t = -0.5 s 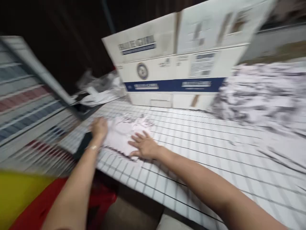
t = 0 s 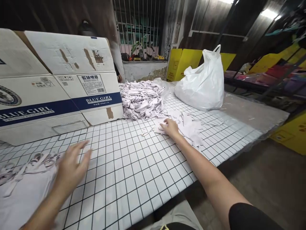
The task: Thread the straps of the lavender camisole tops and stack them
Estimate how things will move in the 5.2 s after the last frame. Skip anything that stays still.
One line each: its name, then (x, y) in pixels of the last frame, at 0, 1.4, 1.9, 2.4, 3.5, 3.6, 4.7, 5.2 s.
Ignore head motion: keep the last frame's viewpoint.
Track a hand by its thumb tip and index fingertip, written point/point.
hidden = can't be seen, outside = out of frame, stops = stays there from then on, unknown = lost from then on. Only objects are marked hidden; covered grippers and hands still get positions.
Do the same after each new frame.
lavender camisole top: (178, 128) (174, 132) (164, 137) (167, 139) (135, 155) (138, 165) (141, 180) (138, 159)
left hand: (104, 147)/(105, 139) (166, 104)/(156, 82) (153, 127)/(149, 120) (167, 132)/(163, 135) (109, 179)/(113, 184) (114, 194)/(115, 195) (98, 176)/(95, 186) (113, 156)/(115, 156)
right hand: (160, 125)/(162, 123) (159, 104)/(160, 101) (155, 110)/(157, 107) (170, 136)/(168, 132) (163, 148)/(161, 151) (164, 164)/(163, 164) (165, 139)/(167, 142) (153, 149)/(153, 146)

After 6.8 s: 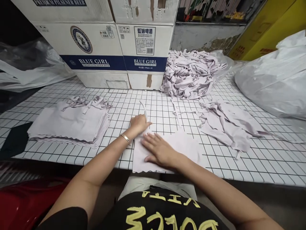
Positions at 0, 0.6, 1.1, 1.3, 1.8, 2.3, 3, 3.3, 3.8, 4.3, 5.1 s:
lavender camisole top: (168, 151) (169, 150) (166, 152) (165, 152) (162, 152) (162, 151) (163, 151) (163, 152) (162, 152) (162, 154) (162, 155)
left hand: (151, 122)/(146, 122) (145, 99)/(145, 95) (143, 96)/(147, 95) (143, 95)/(143, 92) (155, 110)/(151, 114) (162, 99)/(159, 113) (155, 121)/(151, 124) (155, 145)/(151, 140) (156, 144)/(154, 145) stops
right hand: (146, 158)/(143, 140) (144, 164)/(140, 144) (145, 115)/(149, 107) (144, 114)/(147, 113) (149, 113)/(152, 115) (156, 112)/(158, 115) (160, 124)/(162, 124) (160, 125)/(164, 125) (158, 130)/(163, 131) (152, 138)/(156, 140) (154, 141)/(157, 136)

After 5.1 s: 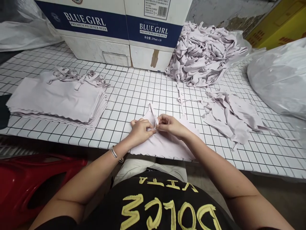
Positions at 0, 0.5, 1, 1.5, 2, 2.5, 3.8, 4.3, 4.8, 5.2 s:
lavender camisole top: (163, 142) (164, 136) (166, 134) (162, 133) (161, 131) (174, 138) (169, 137) (167, 137) stops
left hand: (157, 131)/(154, 132) (143, 134)/(147, 122) (136, 153)/(138, 149) (196, 166)/(205, 151) (195, 165)/(204, 150) (198, 105)/(202, 112) (186, 121)/(186, 125) (178, 130)/(176, 128) (179, 129)/(175, 130) (178, 129)/(175, 130)
right hand: (156, 127)/(160, 123) (148, 95)/(148, 91) (163, 88)/(165, 89) (182, 98)/(188, 100) (184, 82)/(186, 81) (205, 134)/(200, 121) (190, 121)/(188, 121) (188, 122)/(191, 120) (180, 126)/(184, 120) (180, 126)/(184, 120)

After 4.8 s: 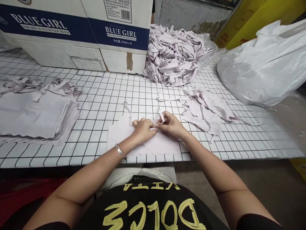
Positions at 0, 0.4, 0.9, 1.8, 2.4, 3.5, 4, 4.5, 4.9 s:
lavender camisole top: (146, 141) (145, 141) (145, 141) (144, 142) (143, 137) outside outside outside outside
left hand: (159, 130)/(155, 132) (158, 130)/(155, 132) (157, 130)/(155, 132) (157, 130)/(154, 132) (159, 161)/(166, 145) outside outside unknown
right hand: (157, 127)/(161, 121) (157, 127)/(161, 121) (159, 128)/(163, 122) (160, 130)/(162, 125) (159, 99)/(163, 99) (44, 38)/(39, 31) (43, 121)/(50, 114) (189, 95)/(191, 95) (200, 111)/(205, 109)

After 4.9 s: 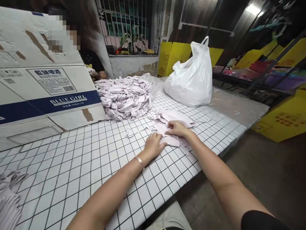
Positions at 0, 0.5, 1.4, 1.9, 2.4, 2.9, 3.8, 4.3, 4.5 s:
lavender camisole top: (170, 134) (165, 124) (111, 170) (117, 168) (126, 168) (129, 165) (127, 176) (119, 199) (125, 195)
left hand: (165, 143)/(163, 138) (159, 108)/(156, 114) (90, 188)/(86, 169) (88, 185)/(90, 176) (93, 184)/(95, 177) (85, 166)/(87, 173) (75, 221)/(86, 209) (78, 205)/(76, 213) (96, 163)/(86, 170)
right hand: (165, 132)/(168, 128) (168, 120)/(166, 119) (129, 168)/(132, 161) (140, 174)/(143, 174) (151, 160)/(154, 160) (156, 149)/(157, 147) (161, 161)/(161, 158) (142, 203)/(136, 185) outside/(83, 219)

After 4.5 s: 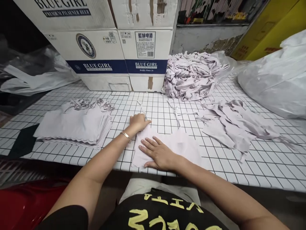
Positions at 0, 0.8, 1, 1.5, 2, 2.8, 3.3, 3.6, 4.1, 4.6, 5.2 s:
lavender camisole top: (167, 151) (162, 148) (163, 150) (164, 151) (164, 150) (162, 152) (161, 152) (161, 152) (161, 154) stops
left hand: (151, 120)/(145, 121) (154, 97)/(158, 95) (154, 110)/(162, 111) (150, 125)/(149, 124) (153, 140)/(151, 139) (155, 143)/(152, 145) stops
right hand: (146, 168)/(141, 146) (156, 127)/(152, 125) (159, 115)/(155, 115) (156, 123)/(160, 121) (158, 126)/(161, 124) (156, 135)/(158, 131) (153, 139)/(155, 136) (152, 140)/(155, 136) (153, 141)/(156, 139) (155, 140)/(155, 136) (158, 140)/(157, 137)

